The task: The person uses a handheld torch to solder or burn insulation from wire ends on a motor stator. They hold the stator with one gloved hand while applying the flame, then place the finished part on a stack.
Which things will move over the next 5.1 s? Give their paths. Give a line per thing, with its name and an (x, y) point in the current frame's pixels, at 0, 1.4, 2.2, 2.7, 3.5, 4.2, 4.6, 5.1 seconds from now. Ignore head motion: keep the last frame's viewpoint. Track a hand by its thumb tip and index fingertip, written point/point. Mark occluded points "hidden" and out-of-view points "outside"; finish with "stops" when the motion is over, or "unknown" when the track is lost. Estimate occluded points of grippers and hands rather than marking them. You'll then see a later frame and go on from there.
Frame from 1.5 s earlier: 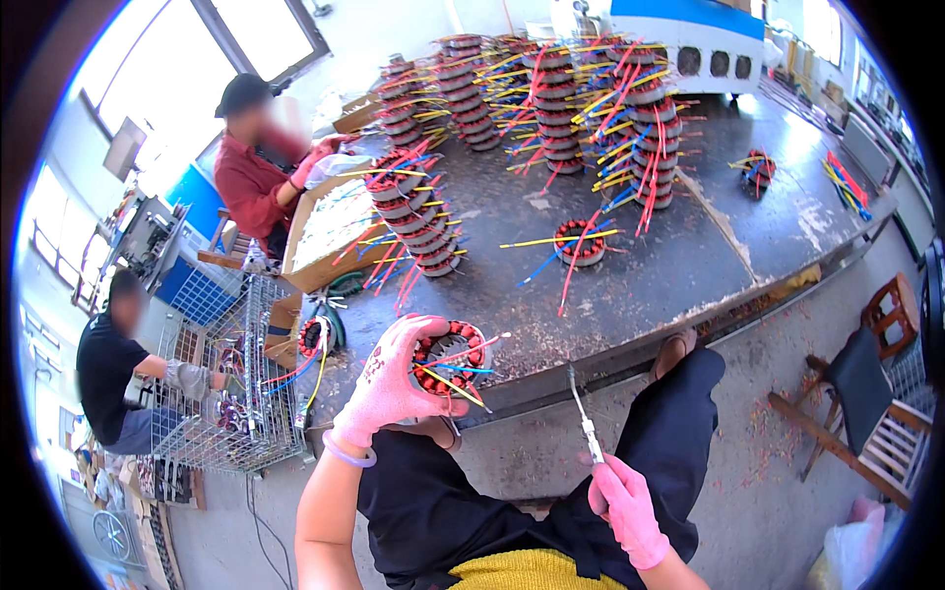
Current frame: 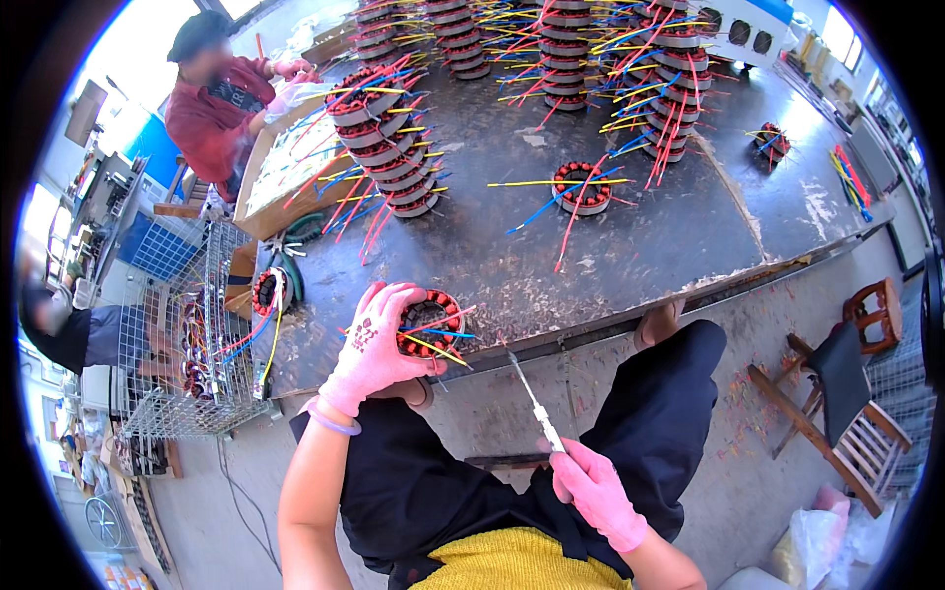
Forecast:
slim white gas torch: (545, 420) (529, 417) (529, 418) (530, 418) (546, 416) (599, 413) (603, 409) (616, 389)
red-wound stator with colored leads: (428, 326) (431, 329) (430, 328) (431, 328) (425, 333) (438, 390) (359, 280) (343, 68)
left hand: (439, 368)/(423, 297) (437, 371)/(422, 298) (439, 370)/(422, 298) (438, 372)/(422, 299) (437, 372)/(417, 300) (458, 467)/(426, 317) (394, 349)/(350, 210) (342, 99)/(328, 52)
right hand: (557, 458)/(538, 446) (540, 454)/(523, 445) (540, 455)/(525, 445) (540, 456)/(524, 446) (560, 453)/(539, 443) (605, 447)/(597, 471) (610, 439)/(601, 462) (625, 422)/(614, 456)

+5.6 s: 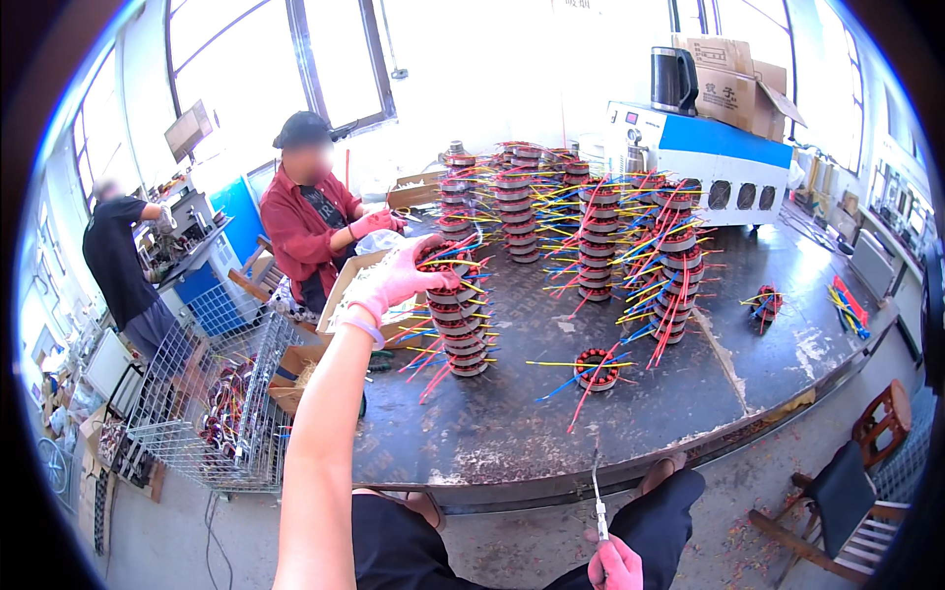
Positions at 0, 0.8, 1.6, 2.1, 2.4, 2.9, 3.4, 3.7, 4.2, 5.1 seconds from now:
slim white gas torch: (601, 515) (607, 520) (646, 514) (647, 499) (643, 492) (649, 480) (652, 481) (662, 486) (667, 483) (686, 472)
red-wound stator with colored leads: (446, 257) (449, 258) (441, 262) (437, 260) (443, 252) (461, 249) (453, 244) (449, 241) (445, 242) (451, 234)
tall stack of wired stators: (459, 320) (459, 320) (455, 315) (452, 313) (458, 309) (475, 305) (469, 303) (465, 300) (460, 298) (464, 292)
left hand: (449, 283)/(442, 240) (433, 285)/(414, 238) (493, 359)/(436, 343) (478, 359)/(439, 334) (473, 358)/(445, 325) (473, 356)/(464, 315) (470, 365)/(446, 334) (500, 351)/(449, 334) (498, 339)/(447, 333) (479, 344)/(443, 317)
right hand: (606, 539)/(595, 561) (612, 547)/(600, 568) (647, 540)/(635, 565) (649, 527)/(638, 551) (646, 518)/(633, 542) (650, 506)/(638, 533) (655, 507)/(643, 537) (663, 514)/(654, 542) (669, 511)/(658, 541) (686, 498)/(673, 526)

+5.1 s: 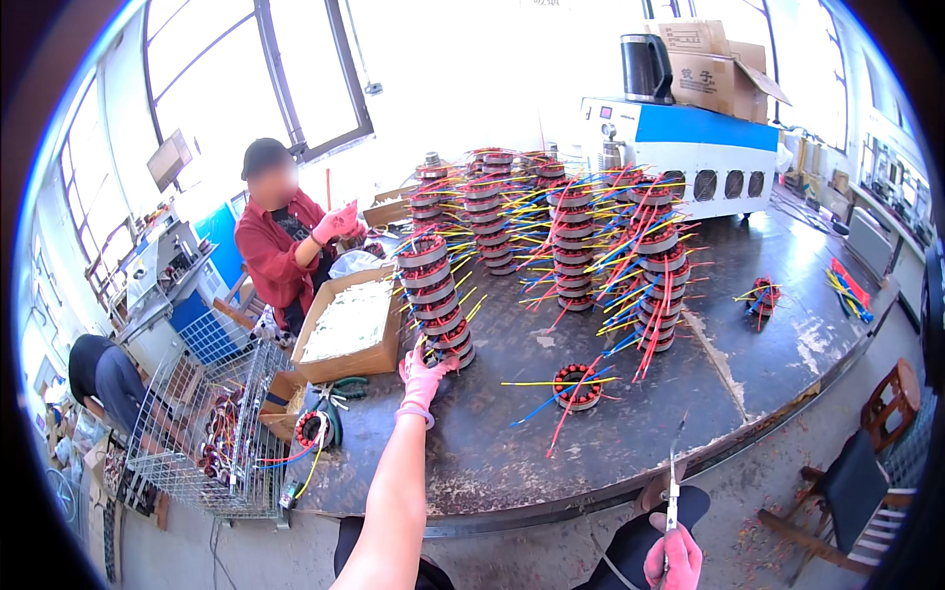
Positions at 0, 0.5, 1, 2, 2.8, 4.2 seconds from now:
slim white gas torch: (673, 499) (676, 493) (691, 491) (744, 444) (746, 425) (612, 549)
red-wound stator with colored leads: (421, 251) (424, 251) (411, 251) (415, 231) (403, 220) (404, 214)
tall stack of wired stators: (439, 310) (440, 309) (428, 308) (426, 282) (418, 267) (422, 259)
red-wound stator with colored leads: (577, 386) (577, 386) (577, 386) (577, 386) (577, 386) (473, 456)
left hand: (456, 364)/(419, 337) (466, 356)/(409, 351) (469, 352)/(398, 357) (452, 323)/(393, 314) (441, 308)/(393, 294) (481, 491)/(473, 419)
right hand: (675, 526)/(660, 556) (678, 524)/(666, 556) (694, 521)/(671, 539) (743, 469)/(730, 500) (749, 444)/(736, 470) (611, 577)/(587, 565)

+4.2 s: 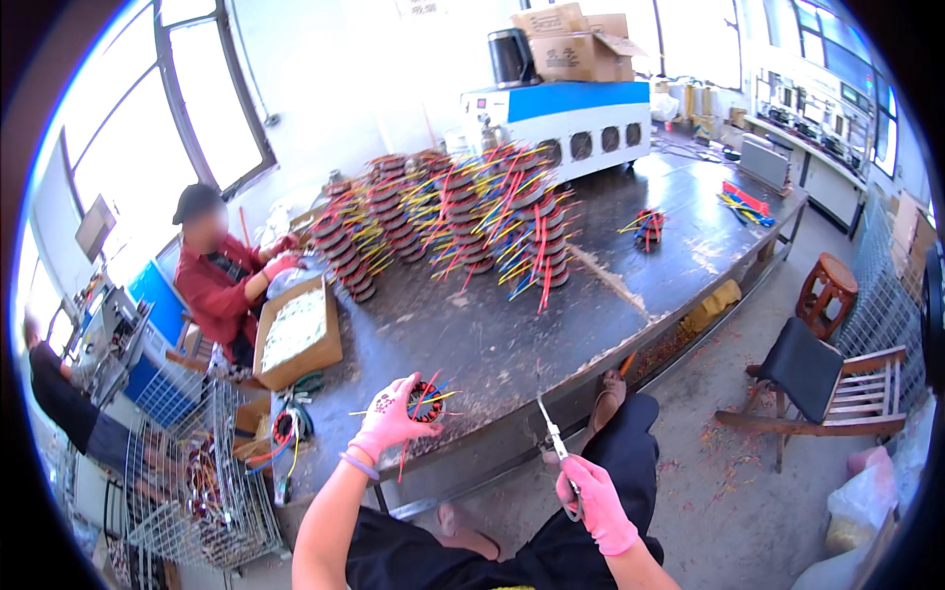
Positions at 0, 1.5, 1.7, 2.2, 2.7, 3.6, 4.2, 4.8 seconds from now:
slim white gas torch: (557, 438) (483, 498) stops
red-wound stator with colored leads: (422, 403) (399, 431) stops
left hand: (438, 432)/(414, 375) (406, 460)/(400, 403) stops
right hand: (566, 461)/(543, 461) (495, 517)/(486, 519) (495, 518)/(484, 520) stops

